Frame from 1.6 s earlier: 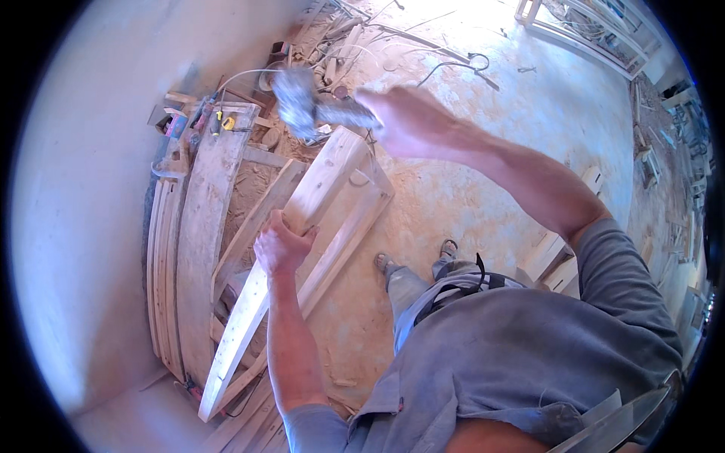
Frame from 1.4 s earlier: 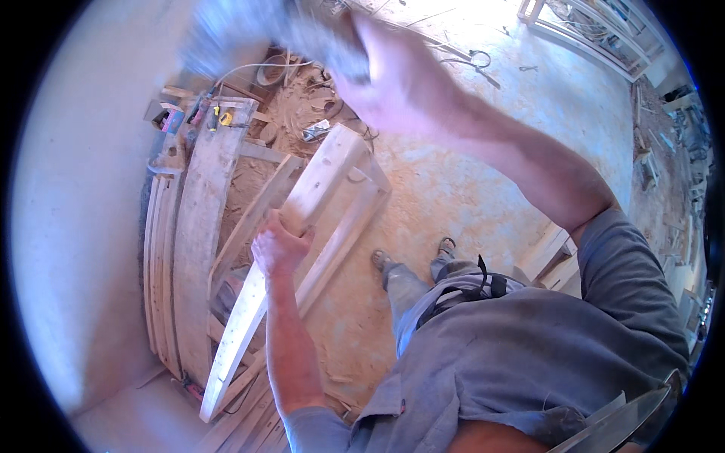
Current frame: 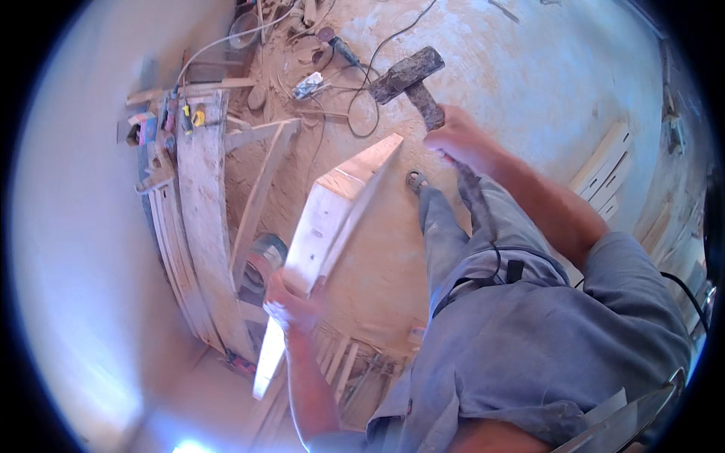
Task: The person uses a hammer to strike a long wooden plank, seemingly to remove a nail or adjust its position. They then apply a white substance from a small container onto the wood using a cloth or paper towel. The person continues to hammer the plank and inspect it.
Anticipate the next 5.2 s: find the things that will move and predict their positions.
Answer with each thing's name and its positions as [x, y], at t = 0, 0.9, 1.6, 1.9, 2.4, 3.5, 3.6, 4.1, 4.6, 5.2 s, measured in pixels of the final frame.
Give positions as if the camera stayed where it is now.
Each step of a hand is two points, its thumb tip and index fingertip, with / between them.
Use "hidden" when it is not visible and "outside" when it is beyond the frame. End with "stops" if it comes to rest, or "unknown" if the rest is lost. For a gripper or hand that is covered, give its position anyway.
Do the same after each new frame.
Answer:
sledgehammer with wooden handle: [421, 97] [365, 155] [452, 157] [457, 152] [253, 229] [455, 257] [448, 269] [478, 246] [624, 105] hidden
long wooden plank frame: [315, 243] [309, 246] [306, 254] [305, 249] [299, 269] [356, 304] [363, 303] [414, 263] [553, 151] [480, 82]
left hand: [321, 279]/[290, 272] [318, 282]/[287, 276] [323, 273]/[278, 252] [322, 272]/[285, 254] [322, 255]/[291, 246] [310, 365]/[303, 352] [316, 368]/[311, 355] [353, 353]/[342, 340] [479, 261]/[468, 224] [572, 45]/[542, 17]
right hand: [428, 153]/[427, 144] [404, 190]/[391, 177] [469, 189]/[467, 183] [478, 182]/[470, 173] [337, 187]/[308, 179] [443, 235]/[443, 235] [433, 250]/[429, 249] [468, 222]/[453, 217] [616, 82]/[613, 80] unknown

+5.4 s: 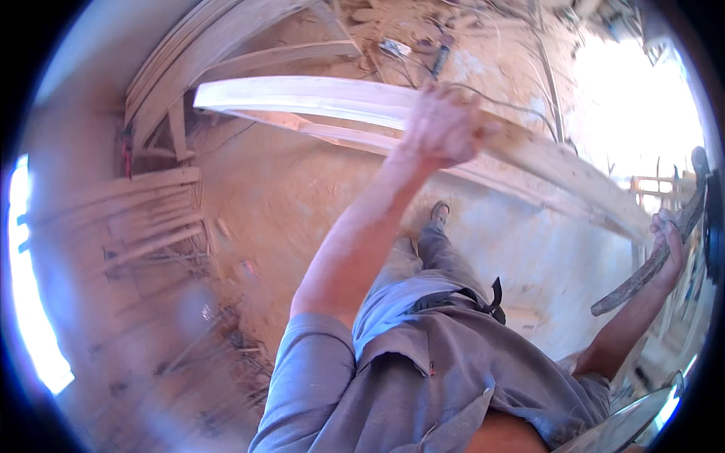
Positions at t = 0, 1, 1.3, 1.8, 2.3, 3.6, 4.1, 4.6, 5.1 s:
sledgehammer with wooden handle: [687, 221] [221, 8] [174, 16] [106, 41] [193, 33] [362, 56] [361, 58] [405, 74] [479, 118]
long wooden plank frame: [464, 130] [300, 112] [292, 107] [292, 103] [295, 102] [341, 94] [326, 96] [350, 116] [368, 177]
left hand: [494, 131]/[478, 100] [314, 92]/[306, 96] [313, 99]/[302, 103] [317, 105]/[306, 104] [317, 105]/[304, 103] [251, 115]/[228, 120] [224, 177]/[239, 169] [187, 130]/[211, 126] [220, 63]/[237, 70]
right hand: [671, 225]/[671, 211] [235, 30]/[237, 18] [194, 41]/[195, 31] [150, 56]/[150, 44] [220, 72]/[214, 54] [359, 94]/[371, 77] [353, 91]/[366, 74] [388, 100]/[398, 91] [444, 129]/[468, 131]

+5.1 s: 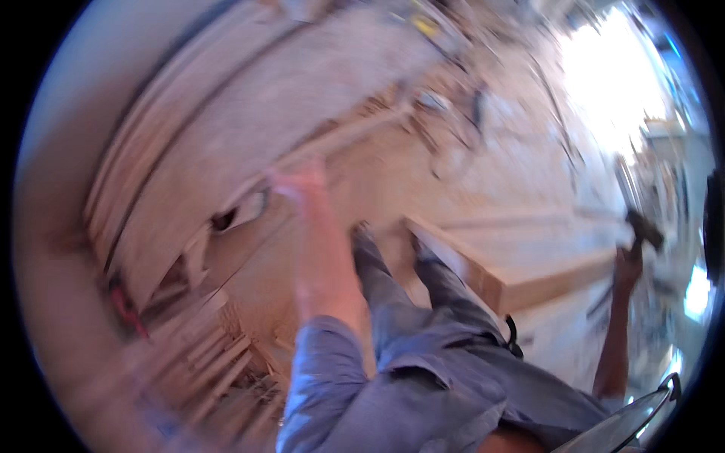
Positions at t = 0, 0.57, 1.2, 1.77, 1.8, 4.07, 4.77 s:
sledgehammer with wooden handle: [639, 240] [636, 226] [635, 214] [632, 221] [631, 220] hidden [650, 248]
long wooden plank frame: [555, 277] [557, 286] [563, 251] [560, 243] [559, 242] [487, 229] [550, 249]
left hand: [269, 168]/[285, 170] [250, 144]/[259, 148] [483, 289]/[470, 245] [464, 326]/[455, 292] [457, 326]/[444, 292] [414, 232]/[405, 218] [465, 252]/[457, 228]
right hand: [620, 245]/[628, 242] [618, 228]/[626, 231] [617, 221]/[626, 222] [616, 228]/[627, 225] [616, 227]/[626, 225] [648, 222]/[653, 217] [630, 258]/[630, 248]

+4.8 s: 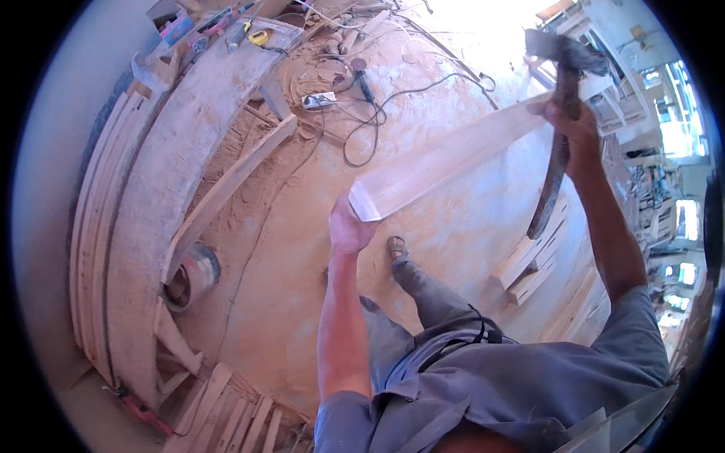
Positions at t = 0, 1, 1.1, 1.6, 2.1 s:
sledgehammer with wooden handle: [568, 82] [494, 258] [511, 278] [552, 298] [592, 198]
long wooden plank frame: [459, 156] [479, 112] [523, 111] [562, 100] [579, 93]
left hand: [384, 212]/[364, 193] [360, 228]/[324, 217] [408, 255]/[389, 244] [549, 118]/[542, 79] [590, 103]/[579, 83]
right hand: [551, 107]/[547, 99] [500, 284]/[502, 271] [514, 302]/[512, 290] [546, 310]/[546, 309] [593, 212]/[592, 209]

